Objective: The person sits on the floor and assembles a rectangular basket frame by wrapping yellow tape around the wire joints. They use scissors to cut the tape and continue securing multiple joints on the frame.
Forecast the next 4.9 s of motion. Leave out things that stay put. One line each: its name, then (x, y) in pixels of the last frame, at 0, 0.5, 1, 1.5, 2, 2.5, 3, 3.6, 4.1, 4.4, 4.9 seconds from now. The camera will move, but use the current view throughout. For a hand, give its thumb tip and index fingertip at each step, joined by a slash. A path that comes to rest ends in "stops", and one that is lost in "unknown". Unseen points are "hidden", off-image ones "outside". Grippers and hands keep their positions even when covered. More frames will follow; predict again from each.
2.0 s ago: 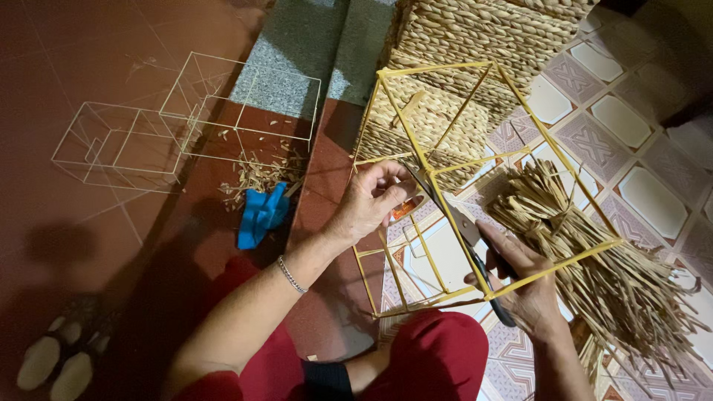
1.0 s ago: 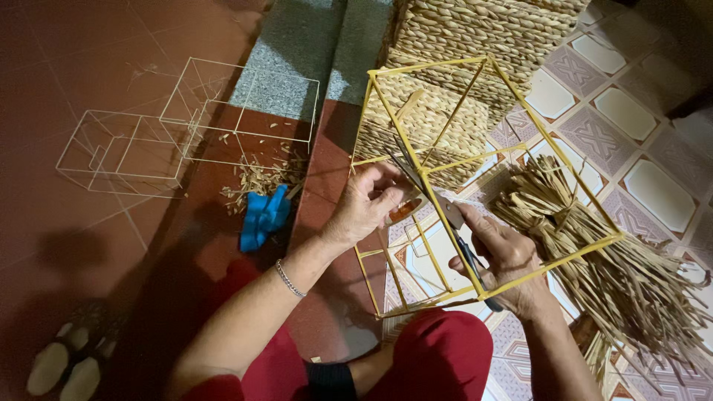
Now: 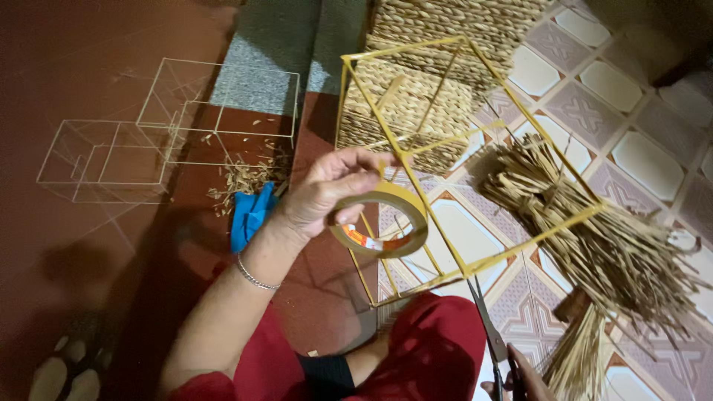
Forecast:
yellow-taped wire basket frame: (440, 169) (463, 163) (470, 180) (411, 170) (418, 176) (416, 171) (415, 175) (443, 186) (440, 183) (440, 193) (441, 193)
black scissors: (498, 351) outside (500, 397) (507, 396) stops
roll of yellow tape: (378, 221) (391, 227) (387, 228) (369, 288) (413, 340) (411, 336) (401, 334) (392, 324) (290, 231) (366, 252) (379, 276)
left hand: (374, 175)/(377, 173) (376, 171)/(378, 169) (367, 173)/(375, 176) (386, 283)/(380, 283) (416, 337)/(410, 330) (413, 333)/(407, 328) (405, 333)/(401, 326) (388, 321)/(382, 317) (347, 234)/(346, 232) (366, 247)/(359, 249) (379, 273)/(378, 270)
right hand: (481, 375)/(508, 336) outside (497, 365)/(499, 361) (448, 280)/(445, 270) (448, 281)/(445, 278) (472, 264)/(471, 252) (480, 261)/(469, 261) (486, 240)/(475, 249) (491, 195)/(480, 204) (530, 249)/(521, 243) (426, 263)/(430, 262)

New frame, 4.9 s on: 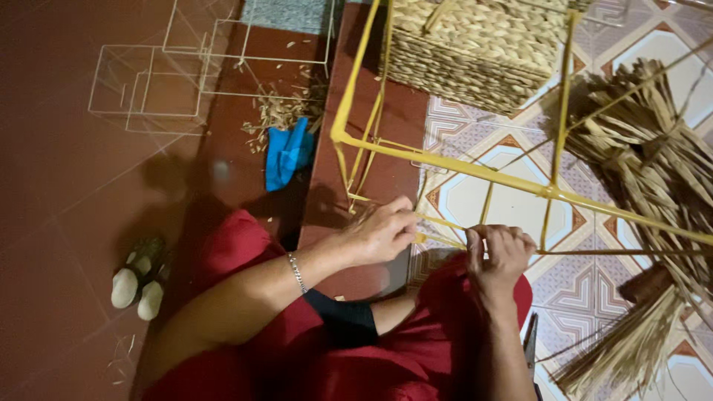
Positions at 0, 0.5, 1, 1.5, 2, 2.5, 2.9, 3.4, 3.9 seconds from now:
yellow-taped wire basket frame: (501, 145) (522, 138) (531, 137) (525, 137) (528, 137) (537, 149) (501, 151) (499, 143) (502, 134)
roll of yellow tape: (412, 237) (417, 255) (375, 242) (326, 198) (330, 165) (378, 210) (368, 201) (353, 207) (319, 192)
left hand: (412, 233)/(412, 230) (418, 252)/(411, 250) (366, 241)/(365, 235) (381, 217)/(390, 208) (380, 185)/(382, 182) (381, 208)/(374, 203) (374, 202)/(375, 195) (363, 205)/(353, 202) (323, 179)/(326, 180)
right hand: (469, 227)/(474, 227) (469, 227)/(478, 233) (481, 214)/(494, 198) (411, 221)/(409, 219) (400, 229)/(408, 221) (397, 247)/(407, 246) (408, 255)/(408, 230) (409, 283)/(408, 240) (415, 256)/(423, 251)

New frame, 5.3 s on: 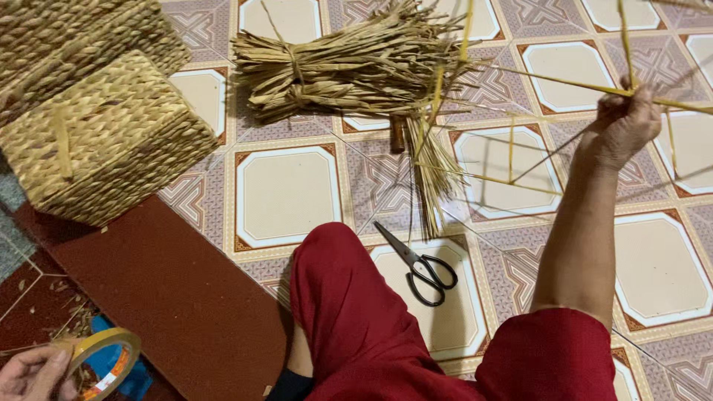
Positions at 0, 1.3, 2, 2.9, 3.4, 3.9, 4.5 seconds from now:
roll of yellow tape: (98, 365) (117, 375) (48, 365) (29, 301) outside outside outside
large bare wire basket frame: outside outside outside outside outside outside (45, 258)
left hand: (71, 333)/(69, 341) (120, 330)/(122, 336) (32, 325)/(33, 332) (1, 264)/(8, 275) outside outside outside

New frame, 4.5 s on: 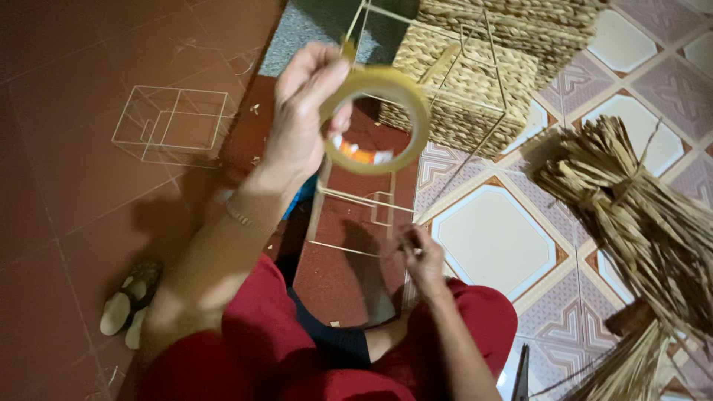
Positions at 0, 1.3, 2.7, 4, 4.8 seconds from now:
roll of yellow tape: (374, 120) (404, 269) (462, 238) (360, 181) (302, 189)
large bare wire basket frame: (407, 128) (458, 153) (447, 147) (454, 151) (454, 155)
left hand: (339, 66)/(342, 68) (416, 273)/(417, 265) (444, 252)/(460, 220) (387, 182)/(356, 169) (384, 184)/(379, 188)
right hand: (399, 237)/(402, 229) (432, 273)/(440, 271) (537, 213)/(560, 209) (546, 213)/(567, 216) (524, 205)/(527, 200)

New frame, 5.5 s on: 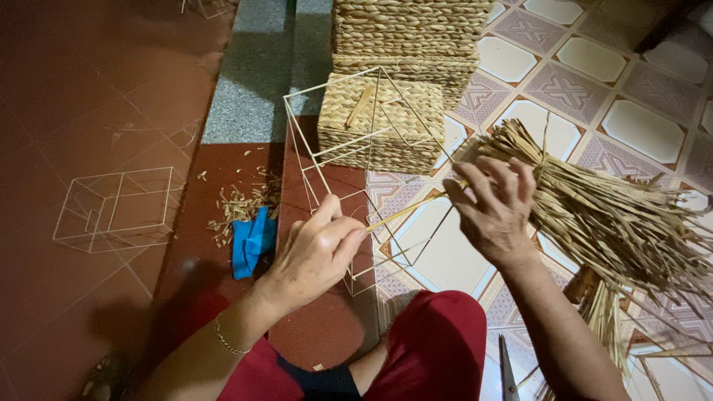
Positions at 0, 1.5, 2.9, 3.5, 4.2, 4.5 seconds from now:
roll of yellow tape: hidden (375, 262) (395, 232) (319, 237) (272, 189) (267, 183)
large bare wire basket frame: (368, 178) (356, 174) (383, 187) (391, 190) stops
left hand: (364, 231)/(360, 230) (397, 277)/(388, 212) (410, 242)/(407, 238) (316, 247)/(328, 237) (305, 196)/(260, 190) (301, 190)/(276, 179)
right hand: (455, 185)/(445, 182) (410, 249)/(403, 244) (484, 224)/(481, 231) (495, 218)/(492, 227) stops

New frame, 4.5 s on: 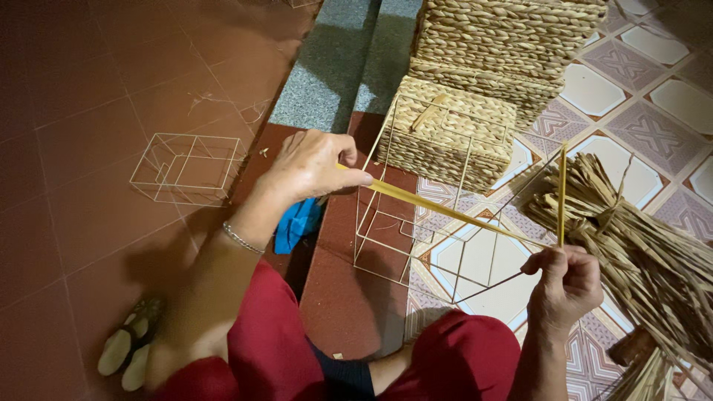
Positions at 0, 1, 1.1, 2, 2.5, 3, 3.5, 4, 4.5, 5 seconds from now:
roll of yellow tape: (338, 169) (318, 211) (318, 210) (320, 211) (315, 213) (316, 213) (317, 212) (321, 217) (321, 224) (383, 240)
left hand: (368, 182)/(346, 167) (404, 235)/(390, 233) (402, 232)/(388, 231) (397, 233)/(403, 221) (393, 225)/(404, 212) (398, 229)/(392, 222) (395, 227)/(395, 224) (407, 239)/(397, 232) (407, 235)/(396, 232) (388, 246)/(416, 197)
right hand: (559, 249)/(553, 263) (534, 233)/(525, 234) (523, 225)/(511, 229) (558, 228)/(549, 219) (562, 211)/(571, 203) (575, 214)/(586, 207) (517, 215)/(505, 214) (481, 223)/(487, 209) (431, 229)/(443, 207) (417, 245)/(420, 236)

